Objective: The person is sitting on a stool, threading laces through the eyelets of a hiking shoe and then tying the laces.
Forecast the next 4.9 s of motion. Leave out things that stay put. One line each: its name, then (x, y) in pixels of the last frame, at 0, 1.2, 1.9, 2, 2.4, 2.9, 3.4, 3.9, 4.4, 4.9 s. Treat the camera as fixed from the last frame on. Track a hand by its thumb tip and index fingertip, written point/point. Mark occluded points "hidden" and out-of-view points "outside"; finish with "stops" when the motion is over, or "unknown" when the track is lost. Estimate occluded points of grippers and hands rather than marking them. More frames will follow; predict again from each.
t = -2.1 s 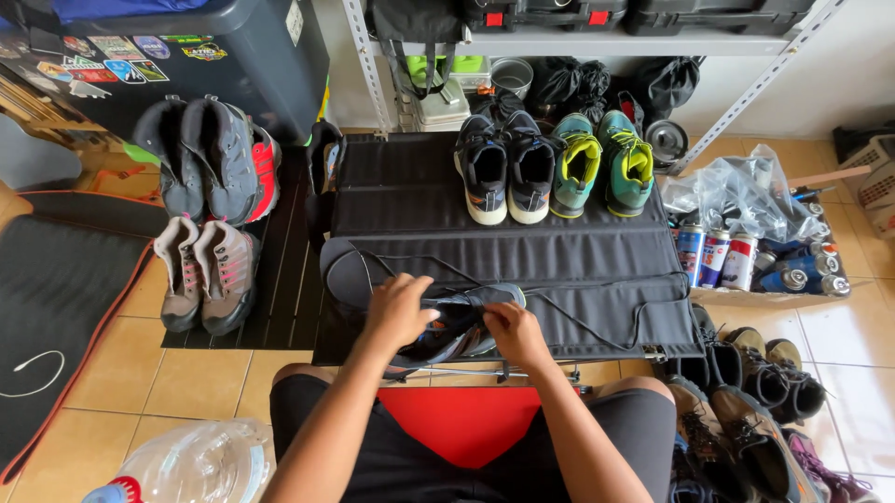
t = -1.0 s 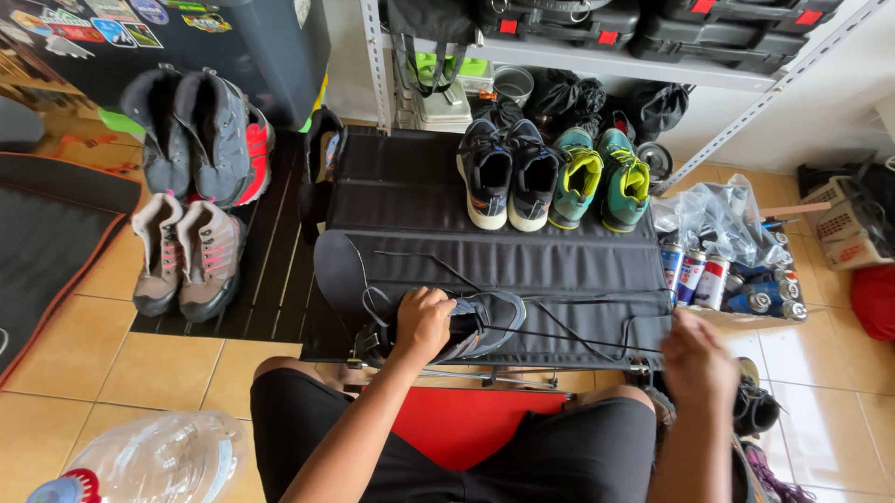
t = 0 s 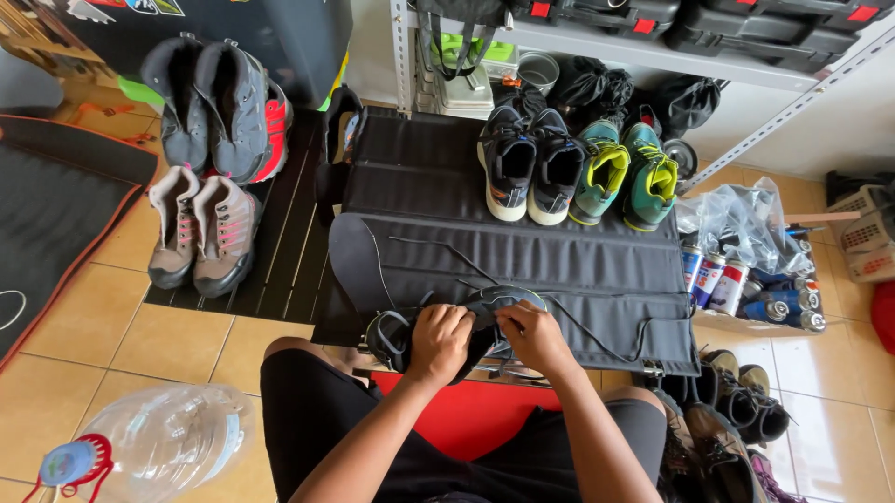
grey hiking shoe with orange tongue logo: (473, 331) (473, 332) (476, 331) (477, 331) (466, 324) (464, 315) (460, 317) (463, 319) (466, 318) (449, 317)
black shoelace: (496, 316) (487, 297) (488, 292) (489, 294) (485, 290) (484, 348) (482, 305) (481, 369) (501, 388) (535, 377)
left hand: (470, 318)/(473, 315) (469, 316)/(471, 311) (465, 313)/(469, 305) (466, 313)/(470, 305) (461, 306)/(466, 298) (453, 296)/(459, 286) (455, 299)/(457, 292) (453, 295)/(458, 287) (454, 295)/(459, 288) (547, 384)/(550, 365)
right hand: (504, 319)/(499, 316) (496, 308)/(499, 305) (500, 317)/(499, 311) (487, 322)/(499, 327) (481, 313)/(487, 321) (499, 463)/(505, 465) (469, 333)/(475, 346) (481, 393)/(500, 402) (487, 343)/(491, 352) (554, 394)/(549, 407)

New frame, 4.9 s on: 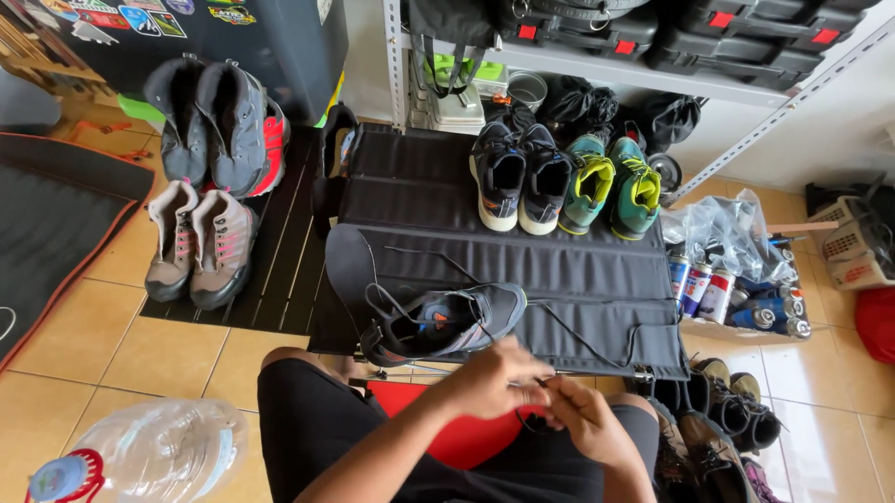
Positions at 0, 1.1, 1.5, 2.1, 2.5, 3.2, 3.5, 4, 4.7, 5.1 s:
grey hiking shoe with orange tongue logo: (445, 323) (455, 320) (452, 318) (453, 317) (452, 317) (458, 321) (472, 316) (460, 321) (452, 324) (450, 321)
black shoelace: (529, 380) (492, 337) (480, 334) (482, 336) (473, 338) (473, 326) (477, 321) (562, 304) (522, 316) (524, 328)
left hand: (540, 385)/(543, 367) (466, 333)/(472, 323) (468, 335)/(474, 326) (471, 340)/(475, 328) (470, 346)/(475, 331) (468, 335)/(473, 326) (481, 327)/(478, 312) (477, 352)/(486, 338) (474, 356)/(481, 349) (472, 352)/(477, 341)
right hand: (548, 396)/(543, 409) (504, 342)/(504, 339) (479, 343)/(482, 342) (482, 343)/(481, 341) (478, 341)/(474, 343) (468, 336)/(475, 331) (476, 336)/(475, 336) (687, 284)/(682, 289) (496, 340)/(493, 345) (542, 312)/(537, 317)

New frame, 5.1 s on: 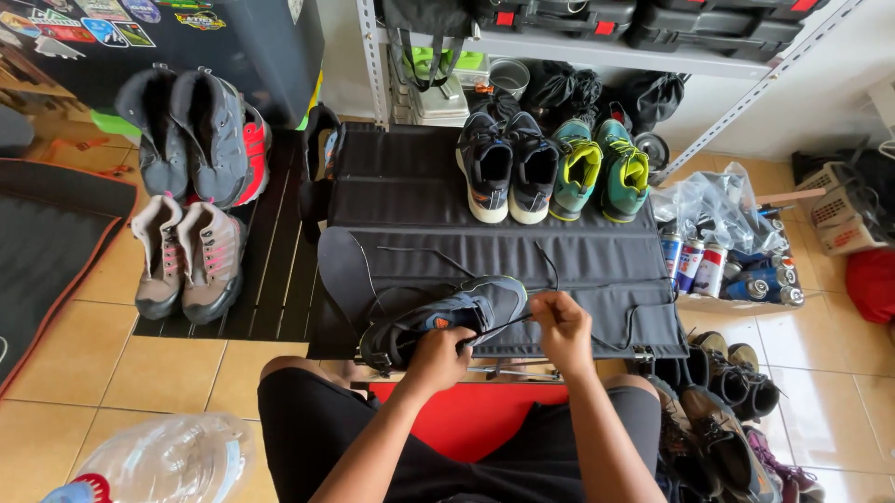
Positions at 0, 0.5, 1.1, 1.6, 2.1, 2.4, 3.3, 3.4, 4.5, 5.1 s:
grey hiking shoe with orange tongue logo: (445, 319) (451, 319) (458, 340) (458, 340) (458, 340) (464, 319) (457, 325) (457, 326) (455, 334) (458, 324)
black shoelace: (520, 319) (504, 357) (498, 332) (494, 320) (517, 295) (570, 316) (477, 298) (476, 299) (493, 301) (544, 348)
left hand: (470, 346)/(474, 335) (437, 330)/(433, 326) (519, 290)/(514, 309) (505, 258)/(508, 268) (448, 228)/(452, 233) (464, 302)/(457, 273) (457, 322)/(463, 309) (455, 318)/(462, 308) (434, 318)/(454, 303) (430, 317)/(452, 295)
right hand: (537, 302)/(532, 307) (519, 367)/(515, 372) (459, 352)/(447, 330) (492, 343)/(480, 348) (627, 360)/(619, 370) (709, 325)/(715, 336) (484, 310)/(476, 317) (479, 311)/(474, 318) (500, 334)/(496, 337) (735, 396)/(731, 399)

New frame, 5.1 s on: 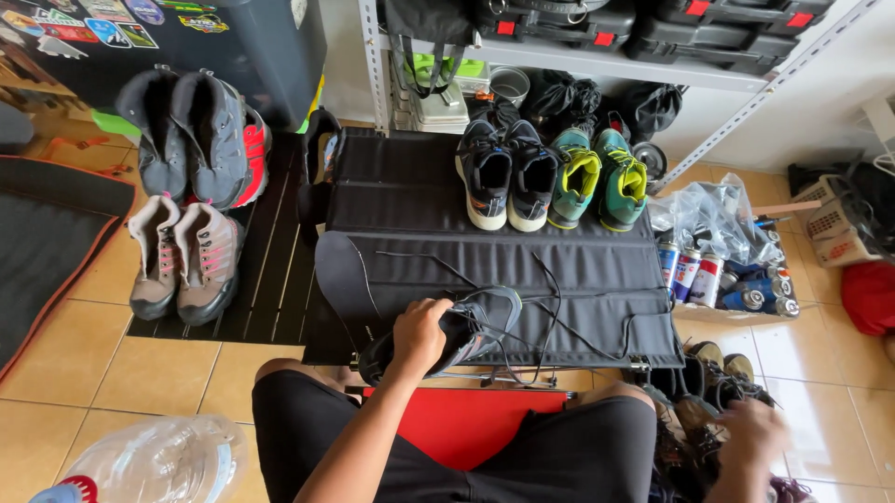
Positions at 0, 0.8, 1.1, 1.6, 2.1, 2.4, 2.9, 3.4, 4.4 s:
black shoelace: (538, 356) (506, 337) (478, 329) (490, 348) (562, 364) (541, 357) (474, 332) (472, 333) (473, 362)
left hand: (425, 324)/(447, 302) (440, 320)/(446, 310) (439, 314)/(446, 310) (448, 316)/(454, 300) (455, 341)/(455, 339) (449, 356)/(458, 346) (455, 351)/(457, 341) (453, 356)/(455, 346) (456, 366)/(453, 375)
right hand: (729, 408)/(725, 411) (464, 333)/(473, 333) (460, 359)/(467, 362) (502, 369)/(501, 380) (705, 432)/(698, 435) (750, 427)/(743, 421) (471, 349)/(471, 345) (466, 356)/(460, 358) (477, 353)/(469, 350)

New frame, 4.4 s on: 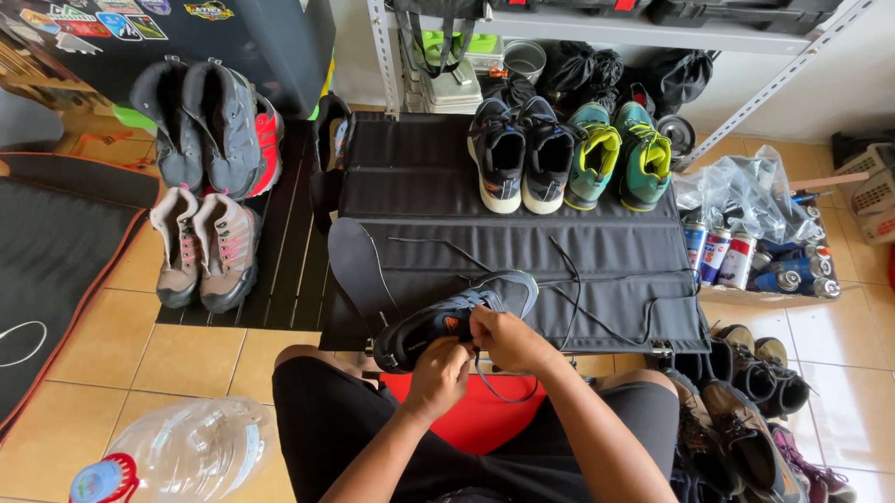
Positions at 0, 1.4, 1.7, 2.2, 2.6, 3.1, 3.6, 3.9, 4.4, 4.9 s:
black shoelace: (484, 349) (497, 315) (493, 335) (488, 312) (495, 319) (553, 357) (595, 358) (535, 298) (473, 302) (460, 308)
left hand: (467, 354)/(464, 362) (462, 360)/(462, 362) (463, 329)/(449, 335) (449, 320)/(439, 311) (459, 299)/(448, 284) (439, 283)/(441, 263) (597, 393)/(597, 360) (490, 296)/(480, 280) (451, 310)/(451, 295) (444, 318)/(440, 308)
right hand: (488, 340)/(479, 337) (525, 292)/(509, 292) (518, 355)/(516, 360) (504, 335)/(515, 317) (504, 338)/(510, 335) (669, 370)/(660, 361) (647, 376)/(642, 376) (563, 332)/(568, 333) (481, 296)/(477, 293) (466, 303)/(467, 297)

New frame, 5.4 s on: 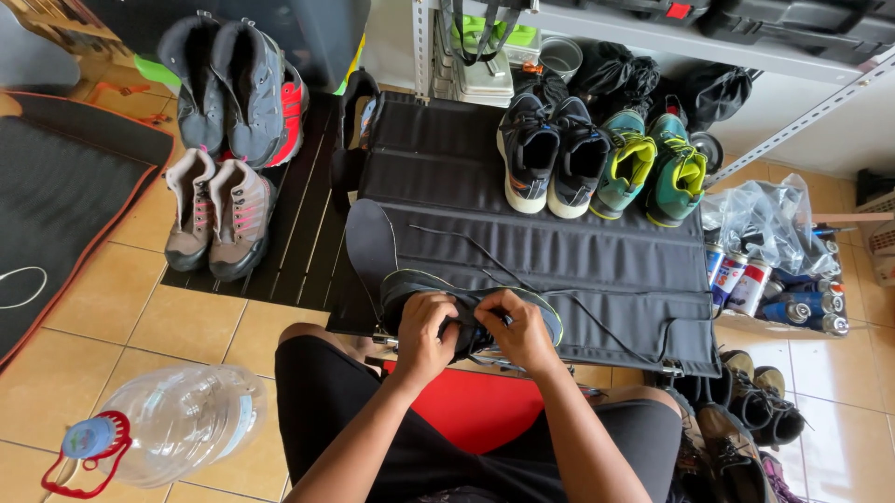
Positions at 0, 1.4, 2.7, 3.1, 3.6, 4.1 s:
black shoelace: (478, 310) (467, 299) (475, 332) (485, 330) (476, 326) (512, 351)
left hand: (456, 319)/(454, 318) (456, 305)/(463, 296) (448, 284)/(472, 277) (450, 279)/(474, 273) (450, 279)/(471, 275) (449, 307)/(456, 302)
right hand: (478, 313)/(481, 307) (470, 299)/(473, 302) (474, 395)/(463, 405) (481, 364)/(488, 374) (467, 376)/(476, 387) (558, 360)/(558, 373)

